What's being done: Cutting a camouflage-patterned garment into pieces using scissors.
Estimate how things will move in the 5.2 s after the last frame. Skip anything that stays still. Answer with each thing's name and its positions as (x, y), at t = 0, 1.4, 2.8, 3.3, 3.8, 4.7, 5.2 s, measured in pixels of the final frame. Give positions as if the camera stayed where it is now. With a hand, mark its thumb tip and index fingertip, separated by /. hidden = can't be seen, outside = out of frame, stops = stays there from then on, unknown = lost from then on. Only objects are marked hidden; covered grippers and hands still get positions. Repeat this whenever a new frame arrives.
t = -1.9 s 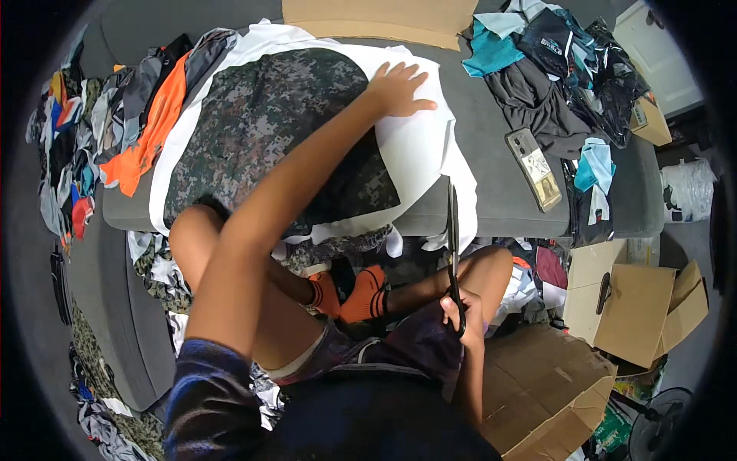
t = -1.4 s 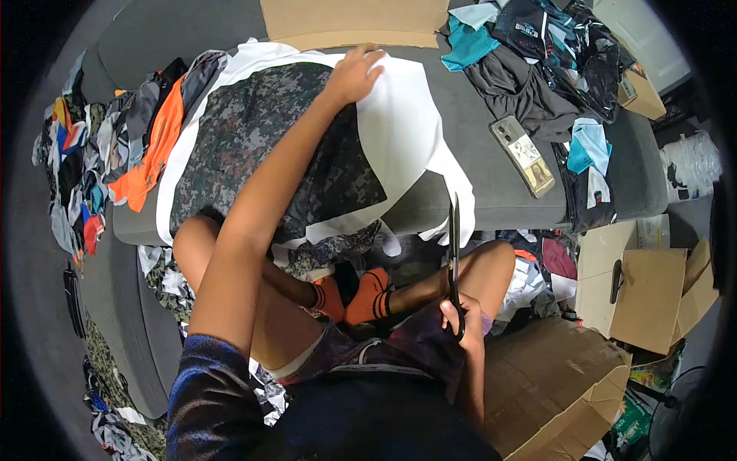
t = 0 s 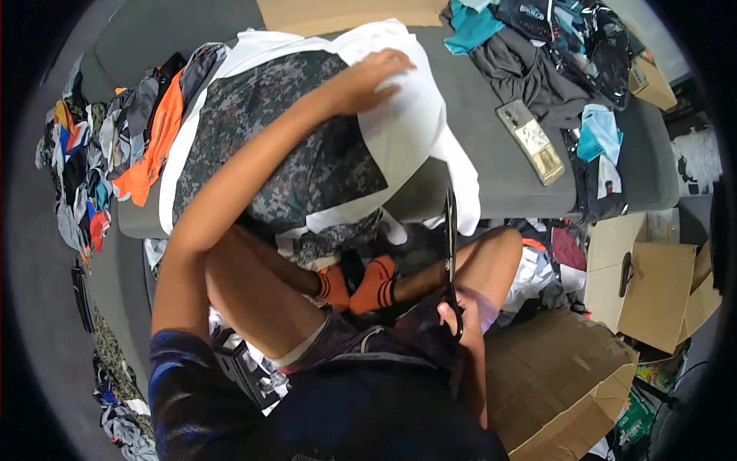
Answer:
large black scissors: (451, 265) (411, 242) (419, 245) (418, 245) (422, 244) (418, 226) (419, 224)
camouflage fabric with white border: (317, 138) (293, 135) hidden (315, 184) (317, 184) (315, 174) (318, 175)
left hand: (401, 90)/(414, 66) (380, 200)/(414, 147) unknown
right hand: (440, 306)/(442, 314) (400, 289)/(411, 296) (415, 291)/(423, 301) (415, 290)/(426, 303) (420, 291)/(440, 304) (420, 277)/(438, 284) (419, 271)/(439, 281)

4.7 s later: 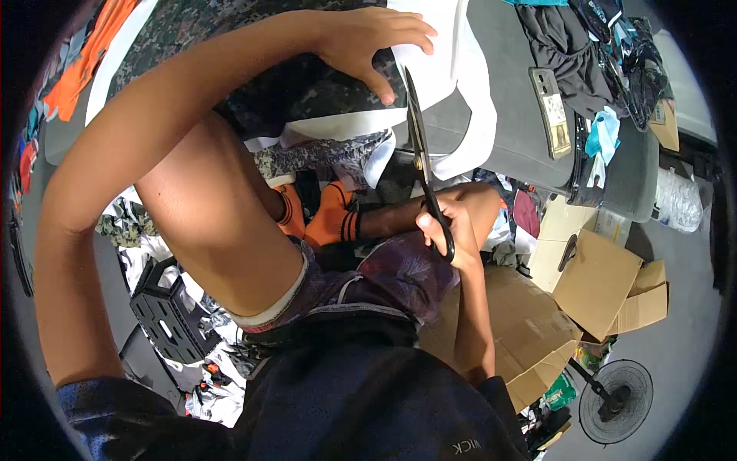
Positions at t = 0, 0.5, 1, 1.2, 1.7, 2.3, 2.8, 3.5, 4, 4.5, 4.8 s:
large black scissors: (421, 160) (424, 159) (427, 160) (427, 161) (428, 162) (426, 148) (422, 136) (420, 136) (419, 139) (418, 141) (418, 150)
camouflage fabric with white border: (305, 71) (307, 73) (307, 73) (305, 71) (310, 69) (307, 60) (306, 61) (305, 60) stops
left hand: (384, 102)/(435, 47) (392, 99)/(429, 46) (390, 102)/(425, 45) (390, 103)/(424, 45) (390, 105)/(426, 45) (386, 87)/(423, 31) (386, 89)/(426, 32) (385, 89)/(425, 32) (385, 90)/(425, 31) (385, 88)/(426, 31) (381, 78)/(427, 25)
right hand: (415, 220)/(432, 231) (416, 214)/(435, 229) (420, 214)/(441, 232) (421, 214)/(443, 233) (422, 214)/(448, 232) (427, 202)/(439, 219) (424, 190)/(439, 210) (419, 190)/(433, 210) (417, 192)/(429, 213) (415, 194)/(429, 217) (415, 202)/(425, 226)

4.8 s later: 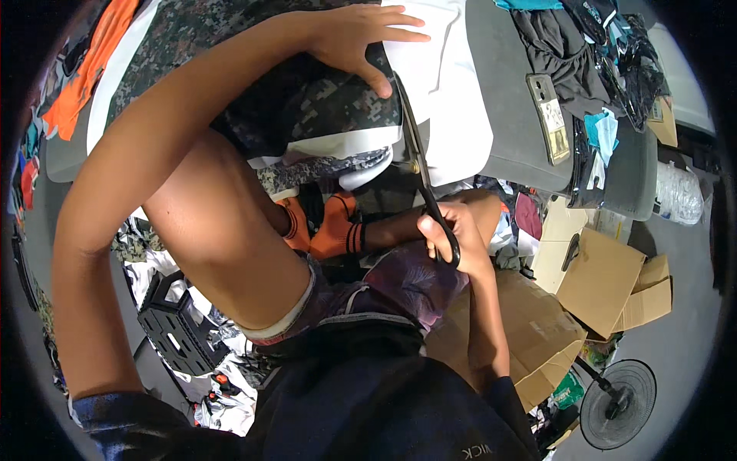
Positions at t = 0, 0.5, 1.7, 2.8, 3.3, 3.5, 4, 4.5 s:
large black scissors: (419, 165) (416, 142) (414, 134) (409, 136) (409, 137) (408, 137) (407, 140) (411, 144)
left hand: (380, 93)/(424, 37) (369, 83)/(416, 29) (374, 84)/(420, 30) unknown
right hand: (418, 217)/(428, 238) (418, 201)/(431, 224) (410, 185)/(431, 211) (401, 186)/(429, 220) unknown

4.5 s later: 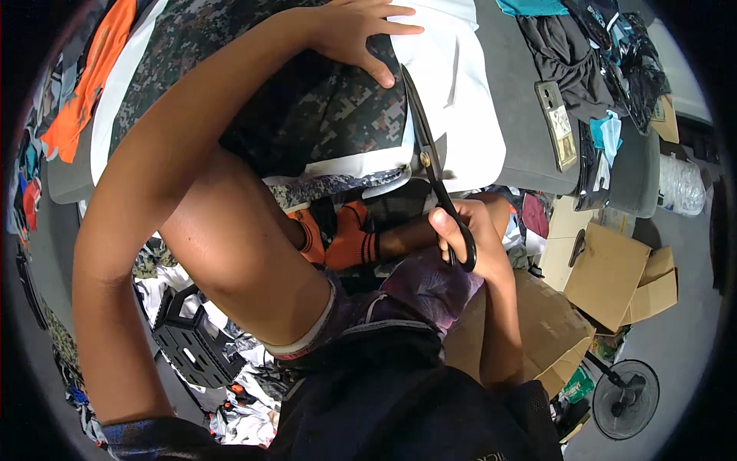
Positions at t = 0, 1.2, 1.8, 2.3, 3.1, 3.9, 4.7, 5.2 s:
large black scissors: (428, 160) (419, 132) (418, 132) (417, 132) (415, 137) (421, 86) (438, 135) (495, 74)
camouflage fabric with white border: (309, 78) (309, 76) hidden hidden (308, 75) (268, 56) (273, 70) (295, 71)
right hand: (431, 206)/(442, 234) (413, 182)/(439, 217) unknown

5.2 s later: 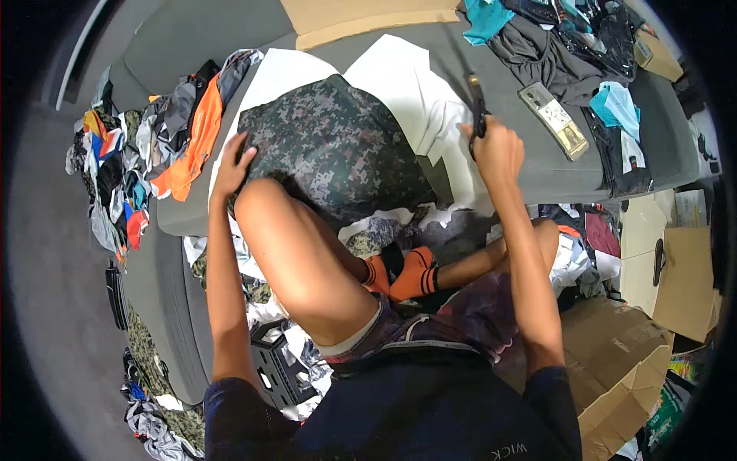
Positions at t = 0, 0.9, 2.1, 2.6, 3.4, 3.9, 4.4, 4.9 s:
large black scissors: (477, 101) (506, 102) (459, 238) (449, 231) (446, 215) stops
camouflage fabric with white border: (340, 141) (350, 148) (365, 153) (372, 159) (373, 156) hidden hidden hidden
left hand: (252, 152)/(248, 137) (288, 110)/(290, 100) (418, 100)/(400, 69) (444, 99)/(436, 70) (440, 123)/(438, 81) unknown
right hand: (474, 130)/(487, 136) (528, 141)/(528, 134) (455, 282)/(465, 284) (443, 275)/(453, 280) (439, 259)/(457, 270) (444, 262)/(455, 274) (436, 261)/(455, 276) (436, 261)/(453, 275)

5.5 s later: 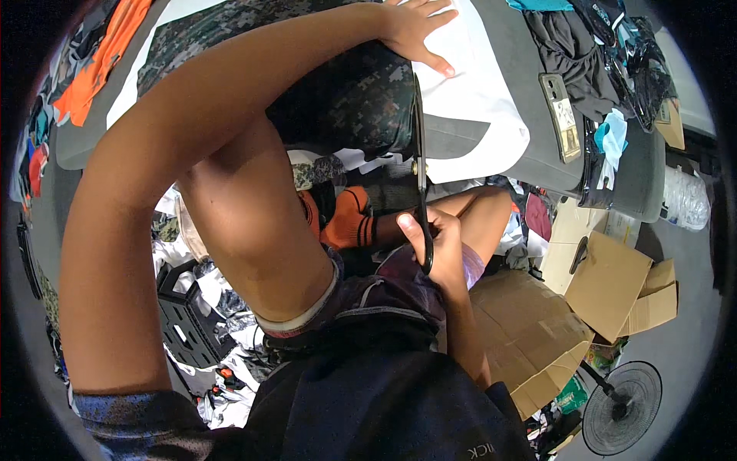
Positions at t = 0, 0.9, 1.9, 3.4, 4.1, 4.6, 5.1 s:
large black scissors: (420, 169) (419, 168) (422, 147) (426, 146) (427, 148) (427, 123) (423, 111)
right hand: (401, 220)/(416, 243) (399, 219)/(415, 243) (403, 199)/(415, 225) (411, 199)/(427, 229) (415, 199)/(432, 230) (423, 172)/(432, 203) (418, 160)/(436, 196)

